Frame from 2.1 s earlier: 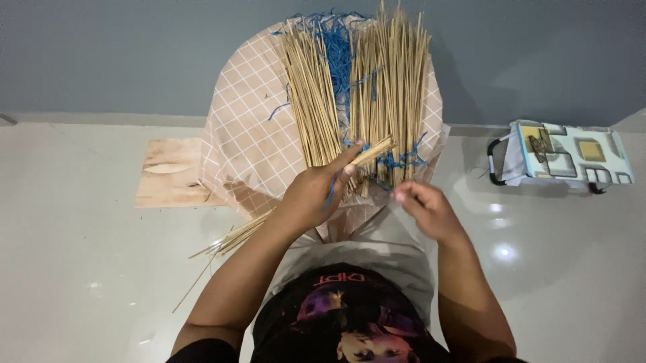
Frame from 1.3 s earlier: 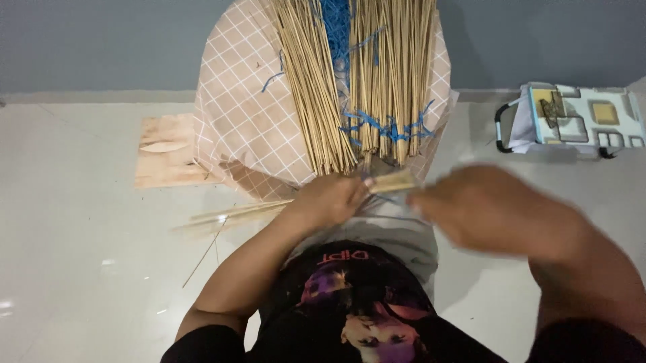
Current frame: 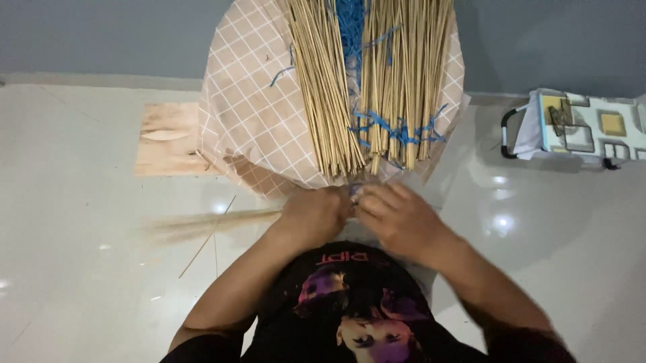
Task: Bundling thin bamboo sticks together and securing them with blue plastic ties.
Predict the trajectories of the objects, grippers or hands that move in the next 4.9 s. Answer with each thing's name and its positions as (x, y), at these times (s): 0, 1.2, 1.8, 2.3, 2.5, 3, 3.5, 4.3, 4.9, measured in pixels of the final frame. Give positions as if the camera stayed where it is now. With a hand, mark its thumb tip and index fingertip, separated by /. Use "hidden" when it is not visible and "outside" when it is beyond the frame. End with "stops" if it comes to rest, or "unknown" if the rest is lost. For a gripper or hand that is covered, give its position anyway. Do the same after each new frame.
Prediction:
bundle of thin bamboo sticks: (271, 216) (338, 98) (334, 113) (335, 121) (336, 122) (338, 123) (336, 126) (343, 121) (253, 74)
blue plastic tie: (355, 192) (374, 165) (356, 166) (355, 166) (351, 169) (347, 177) (347, 184) (358, 183) (285, 125)
left hand: (345, 211)/(332, 215) (367, 178)/(370, 164) (349, 173)/(353, 164) (348, 174)/(352, 166) (346, 177)/(351, 174) (343, 184)/(350, 175) (342, 186)/(346, 179) (324, 160)/(340, 185) (290, 120)/(290, 116)
right hand: (369, 214)/(354, 208) (372, 178)/(367, 176) (359, 173)/(364, 157) (359, 172)/(357, 165) (359, 174)/(356, 169) (354, 181)/(350, 177) (355, 178)/(348, 175) (377, 182)/(379, 180) (390, 187)/(389, 182)

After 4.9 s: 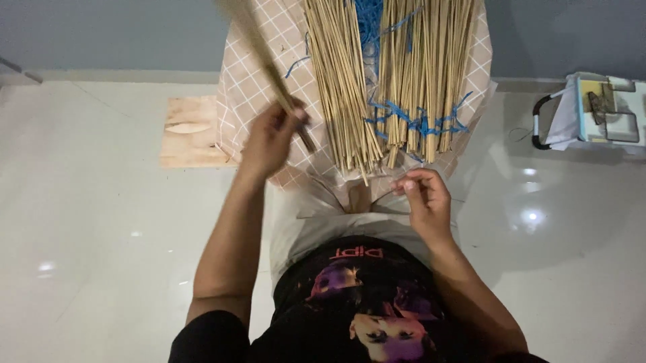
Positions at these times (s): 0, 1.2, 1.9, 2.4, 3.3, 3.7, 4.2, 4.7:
bundle of thin bamboo sticks: (268, 66) (432, 45) (450, 55) (438, 59) (449, 53) stops
blue plastic tie: (299, 118) (432, 136) (441, 107) (439, 116) (449, 112) stops
bundle of thin bamboo sticks: hidden hidden hidden hidden (311, 81) (309, 95) (295, 92) (334, 106)
left hand: (304, 113)/(304, 108) (352, 170)/(356, 145) (325, 175)/(329, 166) (331, 115)/(317, 112) (321, 109)/(317, 116) (309, 114)/(310, 126) (296, 114)/(301, 126) (347, 154)/(343, 170)
right hand: (408, 181)/(407, 176) (427, 161)/(416, 171) (444, 118)/(449, 128) (432, 161)/(422, 163) (341, 150)/(347, 139) (362, 133)/(360, 132) (395, 135)/(391, 134) (371, 147)/(361, 146)

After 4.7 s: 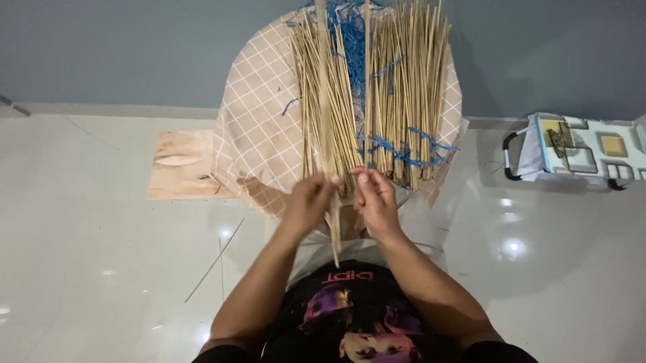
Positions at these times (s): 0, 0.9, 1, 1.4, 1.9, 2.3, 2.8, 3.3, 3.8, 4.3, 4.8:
bundle of thin bamboo sticks: (327, 136) (394, 141) (408, 136) (413, 138) (517, 141) (516, 129) (501, 122) (436, 111) (440, 106) (479, 122) (473, 108)
left hand: (339, 180)/(336, 195) (347, 217)/(348, 234) (348, 214)/(350, 231) (355, 219)/(365, 201) (305, 166)/(300, 164) (288, 152)/(289, 154) (242, 183)/(246, 176) (350, 199)/(348, 194) (354, 212)/(358, 194) (309, 175)/(302, 171) (264, 170)/(271, 164)
right hand: (362, 174)/(352, 173) (368, 195)/(361, 190) (364, 197)/(358, 197) (364, 191)/(355, 204) (468, 149)/(446, 162) (442, 158)/(425, 174) (424, 161)/(411, 173) (362, 175)/(352, 178) (369, 171)/(358, 185) (425, 156)/(408, 158) (405, 156)/(392, 162)

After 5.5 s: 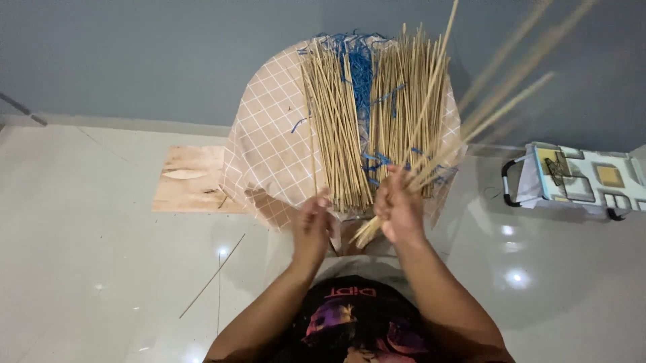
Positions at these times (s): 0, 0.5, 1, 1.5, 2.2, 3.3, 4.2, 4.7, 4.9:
bundle of thin bamboo sticks: (454, 136) (379, 134) (201, 82) (190, 96) (259, 131) (204, 86) (169, 133) (248, 90) (245, 96)
left hand: (322, 200)/(330, 204) (346, 207)/(339, 169) (239, 86)/(248, 118) (257, 138)/(263, 159) (294, 188)/(288, 202) (269, 128)/(276, 148) (271, 145)/(283, 140) (283, 149)/(285, 171) (292, 152)/(289, 173)
right hand: (404, 170)/(387, 173) (371, 197)/(366, 202) (349, 213)/(349, 197) (315, 220)/(309, 210) (319, 212)/(317, 209) (346, 183)/(350, 189) (344, 174)/(345, 171) (342, 177)/(345, 177) (347, 172)/(346, 166)

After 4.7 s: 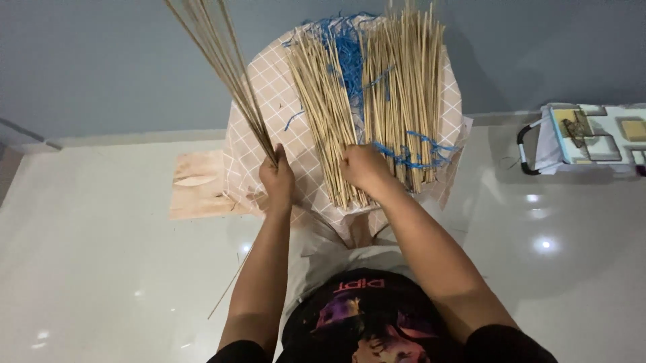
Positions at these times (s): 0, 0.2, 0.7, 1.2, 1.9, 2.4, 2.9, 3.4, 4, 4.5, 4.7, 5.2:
bundle of thin bamboo sticks: (237, 89) (235, 95) (223, 90) (154, 96) (234, 98) (231, 100) (263, 105) (200, 92) (185, 134) (182, 139) (182, 157) (180, 188)
left hand: (280, 146)/(284, 168) (290, 148)/(289, 169) (297, 154)/(310, 164) (237, 127)/(248, 128) (290, 154)/(298, 176) (288, 154)/(300, 177) (316, 161)/(325, 171) (267, 132)/(279, 151) (311, 163)/(322, 163) (280, 164)/(299, 188) (260, 164)/(281, 192) (299, 182)/(312, 214)
right hand: (345, 167)/(348, 167) (347, 163)/(346, 156) (314, 186)/(314, 184) (339, 189)/(339, 188) (348, 174)/(346, 172) (348, 157)/(355, 159) (323, 181)/(323, 178) (340, 171)/(346, 178) (334, 202)/(326, 187) (331, 210)/(329, 204) (319, 210)/(322, 170) (326, 218)/(314, 220)

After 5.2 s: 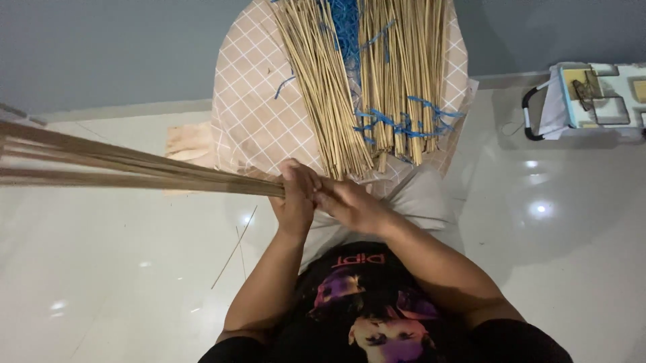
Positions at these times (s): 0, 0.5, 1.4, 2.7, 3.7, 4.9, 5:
bundle of thin bamboo sticks: (156, 171) (339, 80) (270, 240) (290, 200) (278, 222) (219, 210) (225, 130)
blue plastic tie: (378, 35) (378, 35) (361, 48) (346, 149) (359, 171) (391, 213) (400, 216)
left hand: (287, 161)/(304, 194) (326, 178)/(304, 154) (320, 190)/(318, 207) (344, 141)/(358, 153) (356, 191)/(360, 179) (371, 207)/(372, 202) (382, 204)/(379, 200)
right hand: (318, 198)/(306, 199) (355, 163)/(347, 183) (363, 50)/(361, 48) (380, 179)/(372, 175) (369, 205)/(355, 199) (376, 214)/(371, 216) (381, 215)/(385, 219)

